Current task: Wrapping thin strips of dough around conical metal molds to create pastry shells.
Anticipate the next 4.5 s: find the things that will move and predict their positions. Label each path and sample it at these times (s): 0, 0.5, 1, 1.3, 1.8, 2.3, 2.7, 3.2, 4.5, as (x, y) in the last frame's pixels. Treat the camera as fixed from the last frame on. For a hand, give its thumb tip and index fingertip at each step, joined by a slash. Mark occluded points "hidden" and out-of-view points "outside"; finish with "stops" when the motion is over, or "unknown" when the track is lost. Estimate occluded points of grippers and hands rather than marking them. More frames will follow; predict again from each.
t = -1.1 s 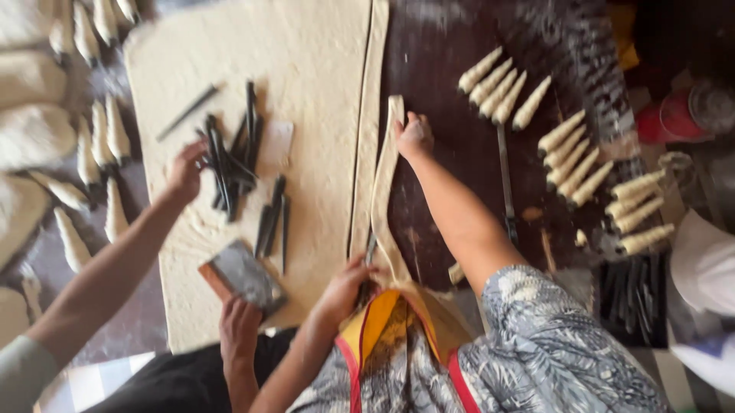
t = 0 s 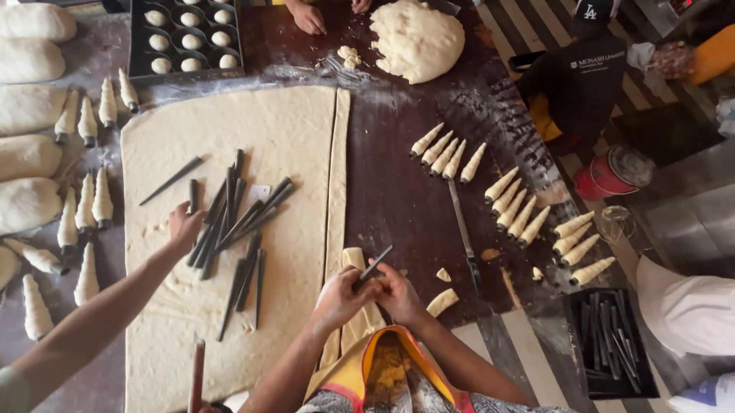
thin dough strip: (363, 310) (360, 311) (359, 305) (364, 306) (367, 305) (369, 297) (374, 308) (377, 301) (371, 289)
dark conical metal mold: (373, 266) (359, 265) (364, 258) (356, 261) (366, 266) (344, 268) (377, 281) stops
left hand: (377, 290)/(363, 283) (363, 276)/(361, 276) (370, 284)/(366, 284) (365, 283)/(361, 280) (374, 286)/(363, 276) (349, 273)/(354, 269) (362, 295)/(364, 279) (367, 295)/(367, 281) (368, 305)/(372, 298)
right hand: (370, 290)/(368, 264) (360, 289)/(359, 293) (369, 284)/(368, 290) (372, 281)/(364, 283) (373, 279)/(367, 281) (383, 269)/(378, 267) (395, 268)/(390, 262) (400, 266)/(394, 261) (403, 268)/(393, 259)

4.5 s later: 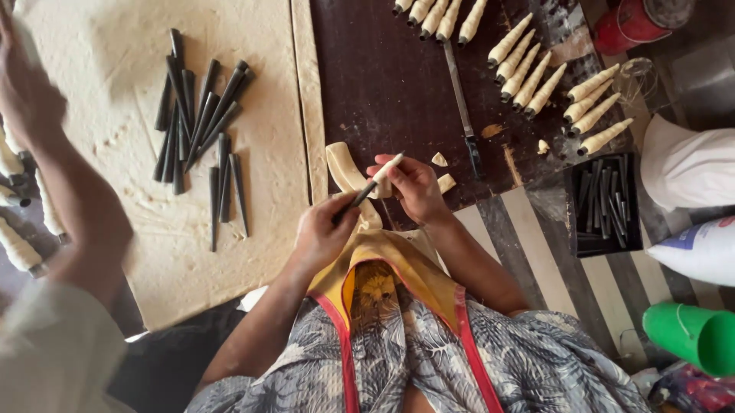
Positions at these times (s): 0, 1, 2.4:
dark conical metal mold: (369, 188) (377, 192) (380, 177)
left hand: (357, 213)/(361, 204) (349, 209)/(349, 210) (341, 196)/(341, 189)
right hand: (393, 169)/(380, 158) (386, 188)/(381, 159) (375, 184)/(368, 169)

